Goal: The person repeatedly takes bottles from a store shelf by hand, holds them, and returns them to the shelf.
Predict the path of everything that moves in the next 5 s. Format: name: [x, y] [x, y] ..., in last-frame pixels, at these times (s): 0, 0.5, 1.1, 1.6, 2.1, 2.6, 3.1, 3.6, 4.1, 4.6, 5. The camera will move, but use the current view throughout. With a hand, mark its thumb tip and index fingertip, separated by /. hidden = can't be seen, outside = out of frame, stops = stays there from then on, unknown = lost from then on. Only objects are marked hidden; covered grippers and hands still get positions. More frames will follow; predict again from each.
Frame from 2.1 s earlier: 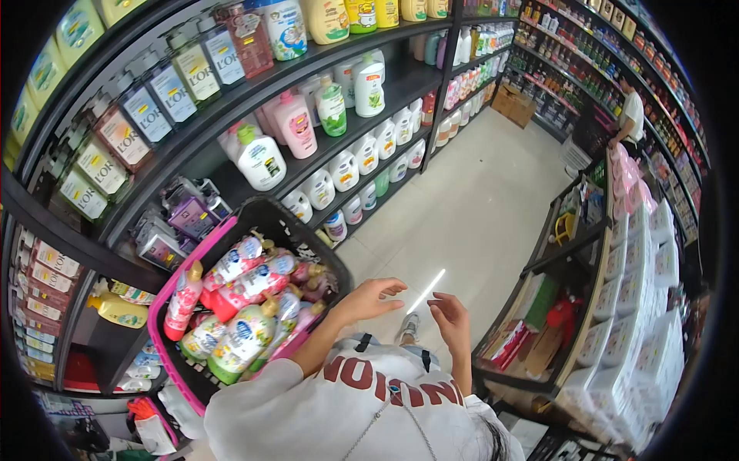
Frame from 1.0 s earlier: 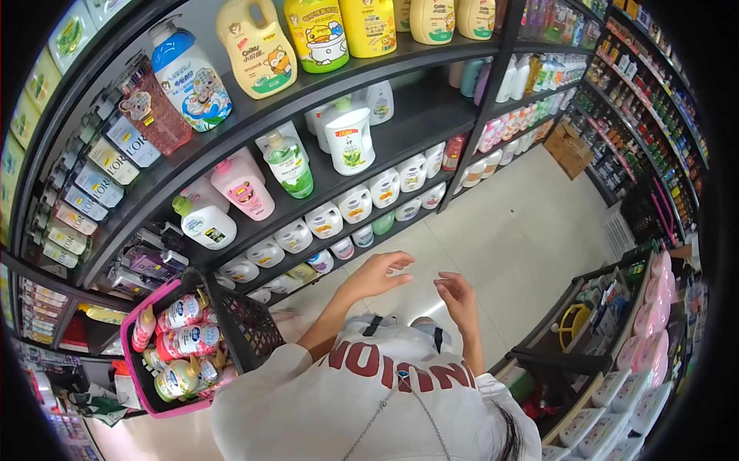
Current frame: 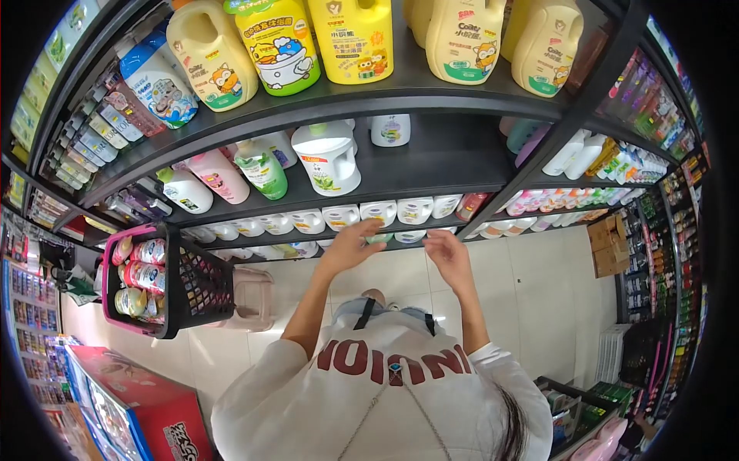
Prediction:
white pump bottle: [390, 129] [394, 133] [389, 142] [409, 151] [423, 199] [375, 270] [245, 360] [178, 394] [126, 375] [106, 359] [93, 352]
left hand: [384, 247]/[381, 228] [400, 120]/[392, 115] [397, 121]/[390, 111] [404, 152]/[398, 136] [421, 213]/[414, 179] [380, 305]/[351, 263] [254, 388]/[222, 364] [185, 413]/[165, 399] [131, 386]/[120, 378] [106, 370]/[101, 361] [93, 363]/[88, 352]
right hand: [429, 249]/[429, 236] [402, 138]/[413, 128] [396, 136]/[403, 122] [401, 163]/[411, 138] [408, 230]/[414, 196] [380, 301]/[371, 259] [257, 385]/[234, 352] [190, 410]/[172, 390] [131, 386]/[120, 371] [110, 370]/[105, 355] [96, 363]/[92, 348]

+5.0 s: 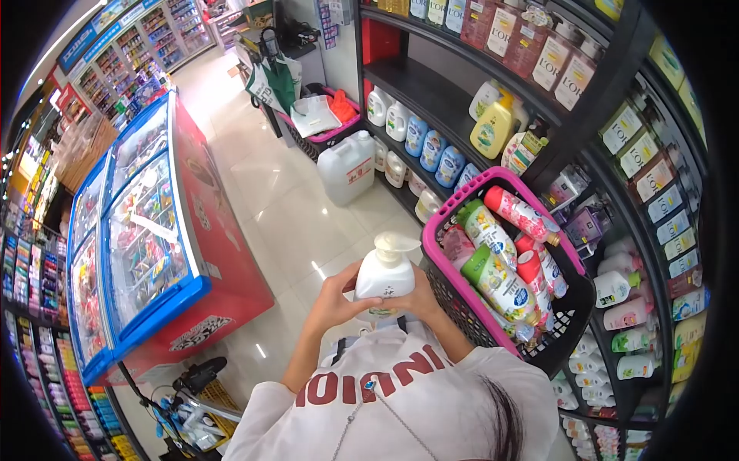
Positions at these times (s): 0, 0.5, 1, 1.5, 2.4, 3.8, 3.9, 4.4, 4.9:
white pump bottle: [385, 275] [361, 175] [387, 131] [401, 102] [467, 101] [475, 104] stops
left hand: [380, 304]/[371, 262] [354, 191]/[351, 166] [376, 139]/[383, 125] [389, 104]/[405, 96] [466, 101]/[470, 93] [472, 103]/[474, 97] [462, 101]/[465, 96] [408, 99]/[416, 102] [396, 109]/[405, 114]
right hand: [377, 302]/[384, 264] [353, 196]/[362, 173] [375, 142]/[392, 131] [385, 109]/[410, 107] [450, 110]/[473, 119] [467, 111]/[469, 115] [461, 108]/[465, 110] [422, 114]/[430, 113] [401, 125]/[410, 126]

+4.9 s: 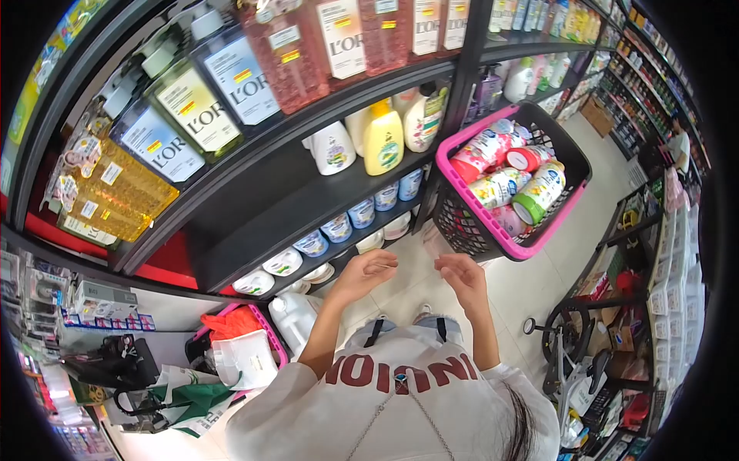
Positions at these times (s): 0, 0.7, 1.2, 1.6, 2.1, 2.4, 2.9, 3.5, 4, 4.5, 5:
left hand: [393, 273]/[395, 261] [572, 273]/[570, 260] [602, 241]/[600, 235] [618, 200]/[615, 195] [623, 172]/[619, 169] [627, 160]/[623, 157] [614, 128]/[610, 125] [600, 106]/[595, 103] [591, 84]/[583, 79] [553, 47]/[545, 44] [545, 52]/[538, 48]
right hand: [443, 271]/[441, 259] [588, 284]/[586, 277] [609, 261]/[608, 255] [626, 217]/[625, 213] [632, 183]/[630, 180] [634, 166]/[633, 165] [624, 135]/[622, 132] [608, 106]/[606, 104] [599, 87]/[596, 84] [576, 70]/[572, 64] [570, 68]/[565, 65]

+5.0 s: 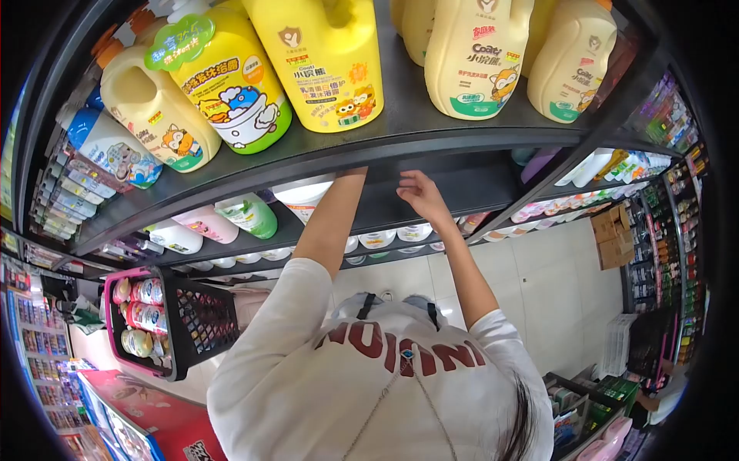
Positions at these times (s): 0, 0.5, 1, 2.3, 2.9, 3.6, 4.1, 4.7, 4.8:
white pump bottle: [393, 162] [403, 172] [444, 239] [264, 405] [201, 428] [145, 403] [128, 408] [113, 391] [107, 384]
left hand: [385, 128]/[376, 116] [409, 161]/[404, 158] [457, 247]/[450, 216] [291, 427]/[266, 406] [224, 441]/[208, 430] [160, 415]/[153, 408] [140, 421]/[134, 412] [122, 403]/[118, 395] [116, 396]/[112, 388]
right hand: [398, 193]/[403, 176] [394, 183]/[413, 150] [420, 261]/[433, 230] [278, 426]/[255, 401] [213, 442]/[197, 427] [152, 413]/[143, 403] [132, 419]/[126, 407] [116, 401]/[111, 389] [109, 394]/[104, 382]

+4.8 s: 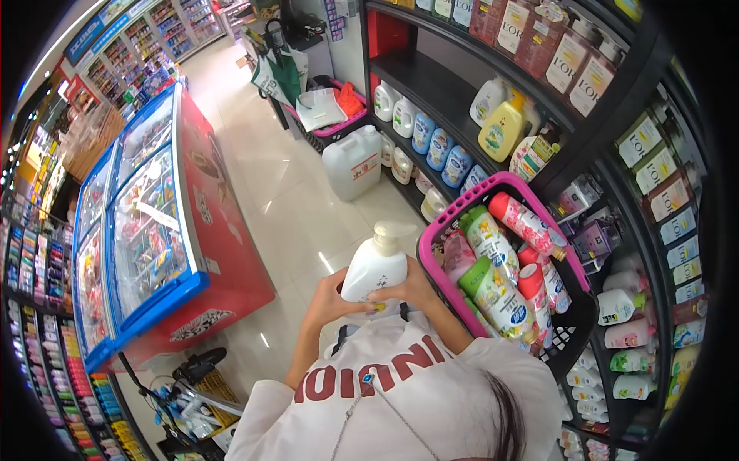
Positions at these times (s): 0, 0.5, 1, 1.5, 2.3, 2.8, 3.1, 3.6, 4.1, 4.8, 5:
white pump bottle: [375, 271] [395, 197] [375, 141] [411, 121] [466, 110] [475, 107] stops
left hand: [372, 308]/[363, 278] [378, 221]/[383, 195] [349, 151]/[363, 136] [391, 125]/[405, 113] [467, 92]/[476, 90] [481, 90]/[485, 88] [484, 94]/[487, 90] [475, 98]/[483, 88] [475, 100]/[481, 89] [459, 102]/[471, 86] [427, 134]/[439, 132]
right hand: [371, 298]/[374, 259] [384, 208]/[394, 186] [356, 141]/[374, 130] [393, 114]/[417, 108] [453, 111]/[476, 111] [461, 111]/[484, 114] [459, 119]/[479, 135] [462, 116]/[479, 133] [465, 121]/[481, 135] [461, 130]/[471, 133] [443, 148]/[450, 148]

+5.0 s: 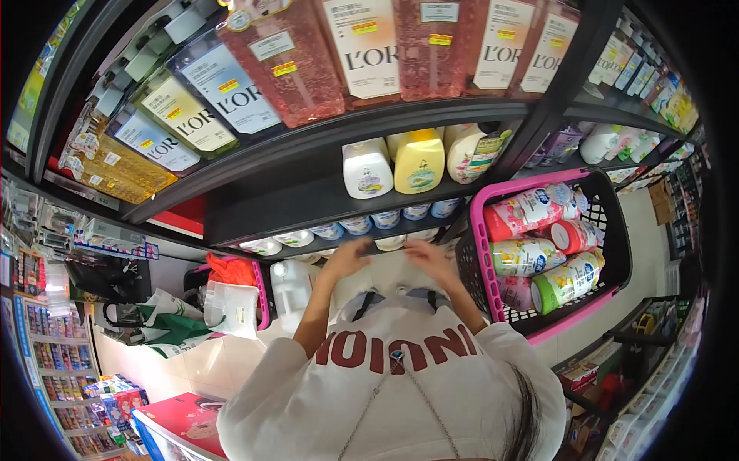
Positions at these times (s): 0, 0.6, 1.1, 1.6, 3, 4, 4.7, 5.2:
large white jug with green cap: hidden hidden [646, 146] [646, 146] [646, 146] [646, 145] [646, 149] [660, 172]
left hand: [372, 262]/[370, 241] [406, 314]/[407, 296] [438, 353]/[443, 336] [551, 385]/[557, 372] [663, 247]/[662, 239] [651, 151]/[641, 132] [654, 158]/[645, 139] [668, 188]/[658, 168]
right hand: [407, 259]/[405, 246] [425, 311]/[427, 298] [458, 361]/[461, 349] [561, 386]/[565, 378] [671, 268]/[670, 263] [658, 139]/[651, 136] [652, 137]/[646, 136] [667, 161]/[662, 160]

